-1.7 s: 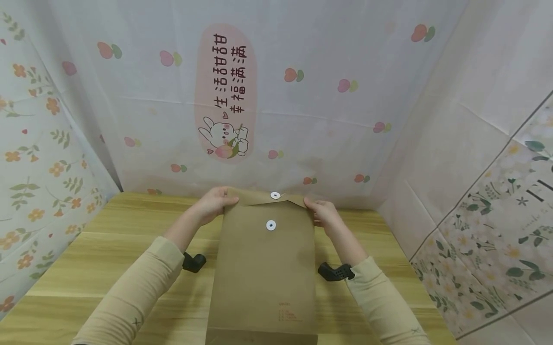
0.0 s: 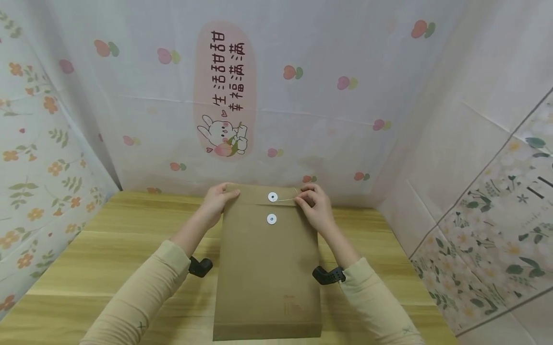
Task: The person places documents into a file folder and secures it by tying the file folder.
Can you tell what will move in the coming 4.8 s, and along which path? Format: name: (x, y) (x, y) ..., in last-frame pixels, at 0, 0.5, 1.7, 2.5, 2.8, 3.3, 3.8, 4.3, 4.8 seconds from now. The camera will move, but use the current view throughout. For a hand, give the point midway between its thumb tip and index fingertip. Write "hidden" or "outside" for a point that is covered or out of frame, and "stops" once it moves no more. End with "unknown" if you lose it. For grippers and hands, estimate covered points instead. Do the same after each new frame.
brown paper string-tie file folder: (269, 257) (269, 255) (270, 257) (268, 251) (268, 251) (268, 251) (267, 245) (271, 234) (280, 229)
left hand: (243, 191) (243, 190) (246, 190) (235, 188) (235, 189) (235, 188) (227, 188) (216, 191) (220, 201)
right hand: (299, 201) (304, 218) (294, 241) (291, 274) (287, 297) (287, 300) (317, 264) (335, 260) (328, 258)

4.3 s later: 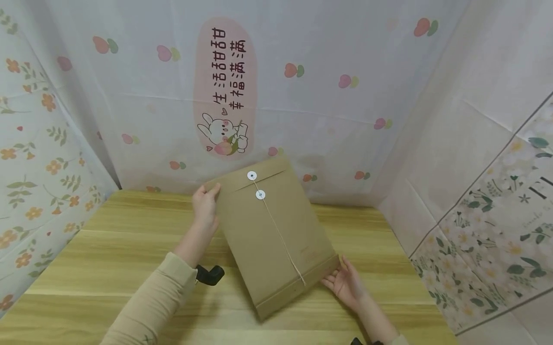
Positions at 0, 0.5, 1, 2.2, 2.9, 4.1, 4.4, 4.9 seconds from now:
brown paper string-tie file folder: (271, 233) (281, 229) (301, 240) (317, 264) stops
left hand: (217, 190) (220, 200) (242, 224) (266, 274) (268, 264) stops
right hand: (336, 259) (328, 258) (358, 246) (372, 259) (368, 257) (330, 279) (328, 263) (308, 238)

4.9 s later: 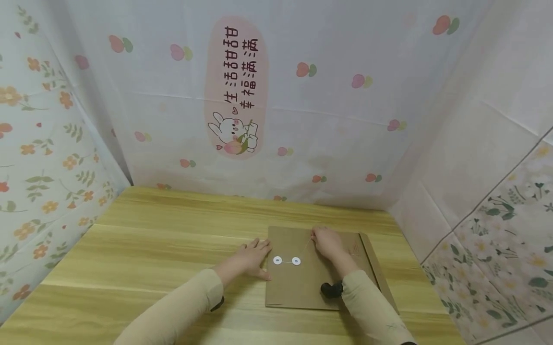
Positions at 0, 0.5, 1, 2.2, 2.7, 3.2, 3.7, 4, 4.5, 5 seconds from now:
left hand: (274, 264) (274, 264) (275, 264) (278, 244) (282, 238) (273, 249) (271, 265) (266, 284) (265, 296) (270, 252)
right hand: (316, 240) (290, 232) (275, 238) (285, 235) stops

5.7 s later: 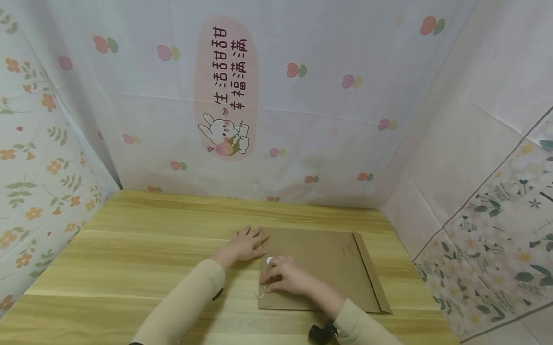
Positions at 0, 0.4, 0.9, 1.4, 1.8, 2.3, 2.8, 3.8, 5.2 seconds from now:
right hand: (266, 289) (270, 292) (290, 281) (316, 270) (312, 252) (318, 259) (328, 268) (274, 245) (281, 239)

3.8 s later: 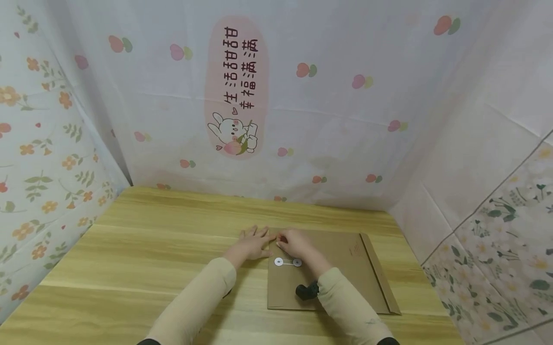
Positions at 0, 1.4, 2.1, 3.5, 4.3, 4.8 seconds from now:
left hand: (277, 246) (270, 254) (278, 274) (286, 292) (239, 217) (223, 201)
right hand: (281, 245) (287, 239) (288, 240) (289, 239) (353, 215) (361, 215)

